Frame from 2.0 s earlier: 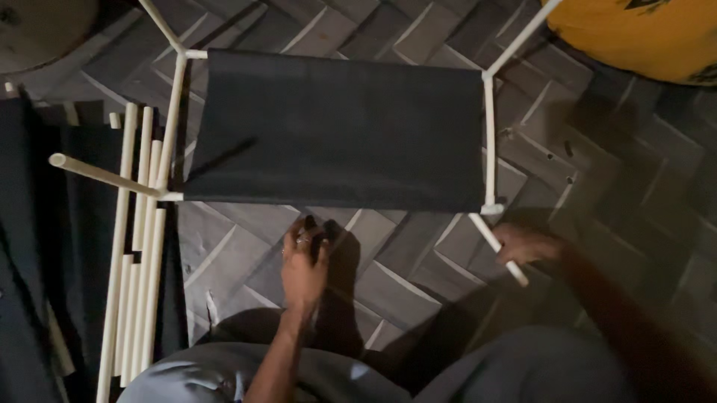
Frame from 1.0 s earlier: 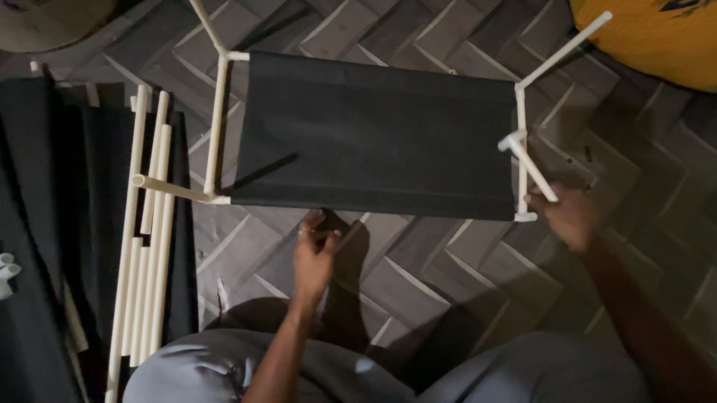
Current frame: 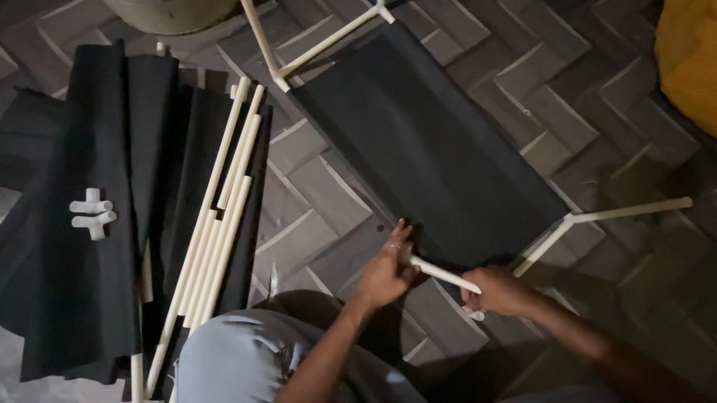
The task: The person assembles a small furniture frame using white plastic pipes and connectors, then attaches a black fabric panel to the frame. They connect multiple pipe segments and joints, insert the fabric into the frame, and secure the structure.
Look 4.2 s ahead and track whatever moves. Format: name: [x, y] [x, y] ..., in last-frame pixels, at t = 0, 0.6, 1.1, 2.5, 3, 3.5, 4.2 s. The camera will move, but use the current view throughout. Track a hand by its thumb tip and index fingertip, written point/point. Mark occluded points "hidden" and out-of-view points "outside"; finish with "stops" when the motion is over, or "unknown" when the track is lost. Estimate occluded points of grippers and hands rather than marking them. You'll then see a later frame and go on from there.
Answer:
pipe frame with black fabric shelf: [426, 151] [421, 145] [412, 145] [401, 100] stops
short white pipe with connector: [443, 274] [406, 232] [415, 279] [460, 214] [456, 215] [456, 216] [447, 226]
left hand: [412, 271]/[406, 229] [389, 232]/[363, 207] [387, 239]/[372, 212] [402, 244]/[404, 231] [402, 244]/[404, 229] [401, 243]/[404, 229] [395, 248]/[403, 228]
right hand: [466, 308]/[469, 300] [423, 279]/[435, 263] [455, 295]/[447, 286] [426, 225]/[433, 219] [421, 227]/[432, 223] [419, 229]/[431, 225] [410, 228]/[430, 230]

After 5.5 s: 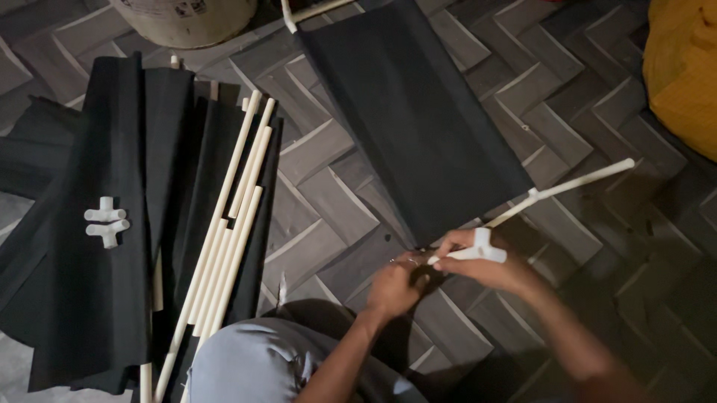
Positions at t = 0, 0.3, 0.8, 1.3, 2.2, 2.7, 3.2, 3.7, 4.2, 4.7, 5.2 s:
pipe frame with black fabric shelf: [414, 118] [416, 117] [415, 119] [418, 119] [417, 119] [422, 122] [418, 119] [416, 118] [420, 120] [417, 132] [389, 108]
short white pipe with connector: [462, 255] [473, 254] [472, 259] [478, 262] [488, 262] [476, 263] [475, 259] [470, 258] [470, 257] [454, 289] [339, 224]
left hand: [425, 279]/[426, 260] [427, 286]/[425, 266] [427, 291]/[433, 255] [430, 290]/[432, 256] [427, 292]/[430, 256] [428, 291]/[435, 257] [427, 290]/[431, 257] [425, 287]/[430, 256] [424, 281]/[430, 252] [444, 301]/[443, 277] [343, 227]/[333, 227]
right hand: [438, 267]/[442, 260] [474, 283]/[483, 271] [477, 251]/[484, 240] [480, 245]/[485, 240] [475, 271]/[480, 228] [474, 254]/[472, 243] [473, 270]/[470, 248] [473, 260]/[472, 241] [464, 251]/[472, 233] [485, 289]/[481, 258] [522, 238]/[542, 207]

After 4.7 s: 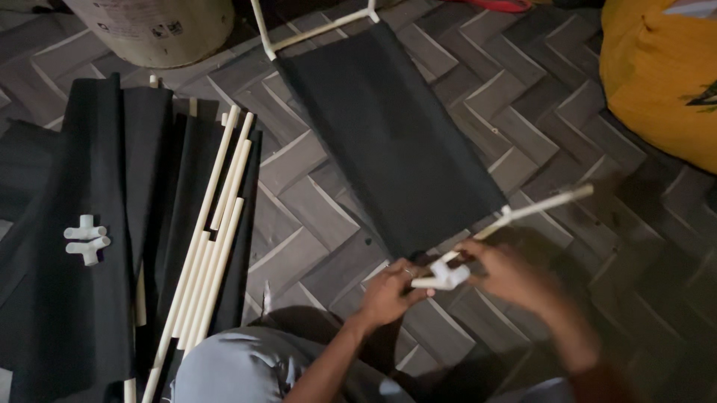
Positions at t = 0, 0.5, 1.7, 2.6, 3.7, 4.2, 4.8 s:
pipe frame with black fabric shelf: [392, 137] [364, 116] [392, 127] [395, 124] stops
short white pipe with connector: [431, 282] [315, 226] [314, 214] [322, 214] stops
white plastic corner connector: [85, 229] [85, 229] [85, 229] [123, 221] [525, 209] [516, 219] [507, 217]
white plastic corner connector: [88, 249] [88, 249] [88, 249] [117, 234] [399, 272] [378, 256] [380, 256]
left hand: [428, 297]/[427, 275] [327, 232]/[318, 232] [336, 234]/[296, 209] [129, 222]/[119, 210] [395, 253]/[402, 246] [370, 238]/[378, 238] [372, 240]/[380, 240]
right hand: [466, 282]/[461, 253] [497, 230]/[514, 199] [473, 227]/[487, 199] [430, 260]/[428, 244] [523, 232]/[531, 202] [522, 237]/[520, 209] [519, 228]/[521, 198]

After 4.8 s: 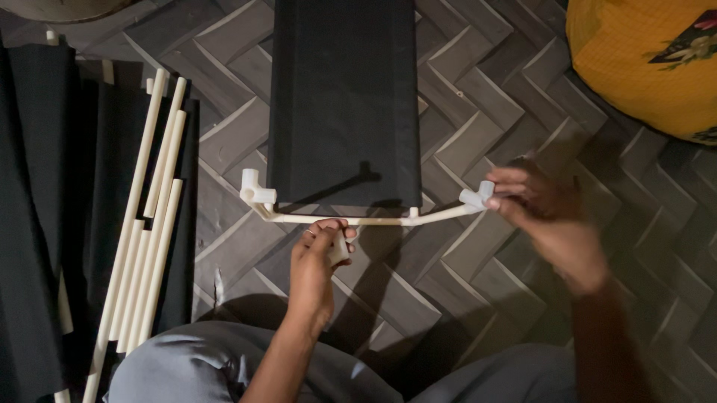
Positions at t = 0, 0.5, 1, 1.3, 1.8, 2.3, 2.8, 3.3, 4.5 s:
pipe frame with black fabric shelf: [345, 87] [345, 87] [345, 87] [345, 87] [347, 85] [349, 88] [353, 98] [357, 89] [345, 105]
short white pipe with connector: [261, 206] [261, 206] [261, 206] [261, 206] [259, 205] [266, 209] [268, 211] [264, 202] [174, 169]
white plastic corner connector: [477, 197] [473, 200] [471, 204] [475, 202] [471, 209] [475, 214] [472, 215] [470, 201] [362, 251]
left hand: [331, 228]/[340, 226] [332, 227]/[343, 226] [335, 228]/[344, 226] [298, 216]/[285, 213] [254, 205]/[247, 185] [268, 210]/[261, 187] [272, 213]/[263, 186] [319, 235]/[312, 224] [358, 261]/[341, 242]
right hand: [491, 208]/[493, 173] [483, 206]/[489, 187] [482, 207]/[484, 193] [484, 213]/[489, 186] [477, 217]/[470, 202] [484, 221]/[474, 206] [477, 223]/[469, 206] [445, 227]/[441, 216] [361, 289]/[366, 268]

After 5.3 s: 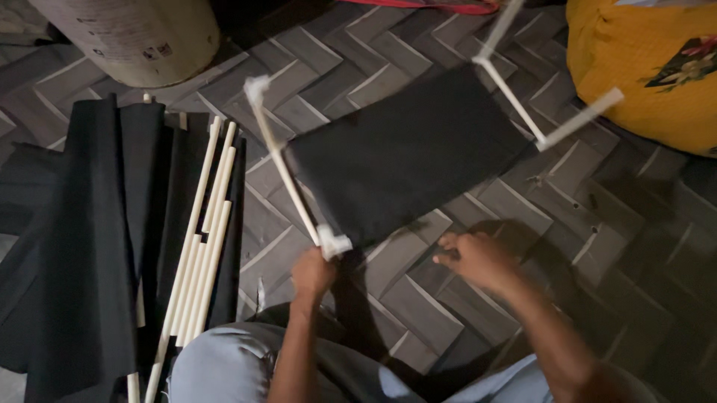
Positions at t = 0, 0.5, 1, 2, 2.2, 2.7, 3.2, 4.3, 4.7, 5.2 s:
pipe frame with black fabric shelf: [409, 157] [413, 169] [369, 173] [392, 139] stops
short white pipe with connector: [264, 121] [293, 58] [273, 34] [427, 21] stops
white plastic corner connector: [333, 242] [246, 169] [163, 108] hidden hidden hidden hidden hidden hidden hidden
white plastic corner connector: hidden [327, 256] [327, 255] [326, 252] [353, 267] [392, 247] [387, 229] [380, 231] stops
left hand: [334, 256]/[326, 254] [319, 232]/[324, 233] [348, 245]/[341, 228] [296, 221]/[331, 220] [323, 227]/[365, 225] [375, 251]/[371, 227] [367, 241]/[373, 227] [372, 243]/[368, 229] [370, 242]/[367, 230] [366, 240]/[365, 225]
right hand: [435, 258]/[441, 242] [585, 204]/[602, 198] [488, 286]/[487, 279] [467, 219]/[470, 208] [398, 275]/[396, 249] [403, 262]/[405, 245] [400, 245]/[395, 236] [386, 248]/[384, 237] [391, 246]/[396, 215] [390, 242]/[385, 226]

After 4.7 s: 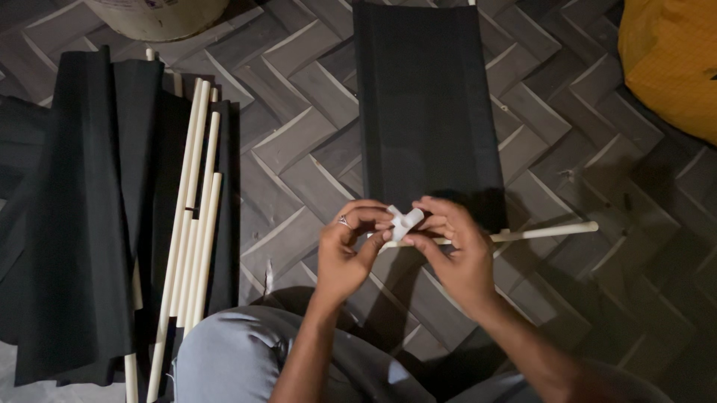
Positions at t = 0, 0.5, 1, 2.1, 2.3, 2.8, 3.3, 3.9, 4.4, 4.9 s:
pipe frame with black fabric shelf: [427, 115] [427, 115] [427, 115] [427, 115] [427, 115] [433, 123] [412, 106] [398, 118] [397, 128] [397, 128]
bunch of loose black fabric panels: [82, 210] [82, 210] [82, 210] [82, 210] [82, 210] [82, 210] [82, 210] [82, 210] [80, 209] [71, 170]
left hand: [391, 231]/[390, 218] [387, 229]/[388, 212] [393, 225]/[387, 208] [395, 225]/[380, 198] [396, 222]/[379, 201] [382, 247]/[384, 225] [384, 234]/[386, 224] [381, 239]/[379, 226] [187, 222]/[151, 207] [42, 260]/[35, 255]
right hand: [414, 237]/[423, 204] [415, 233]/[411, 216] [421, 230]/[419, 218] [420, 229]/[414, 231] [417, 229]/[410, 228] [398, 244]/[408, 203] [382, 231]/[393, 215] [398, 238]/[416, 195] [392, 267]/[397, 233] [401, 271]/[405, 245]

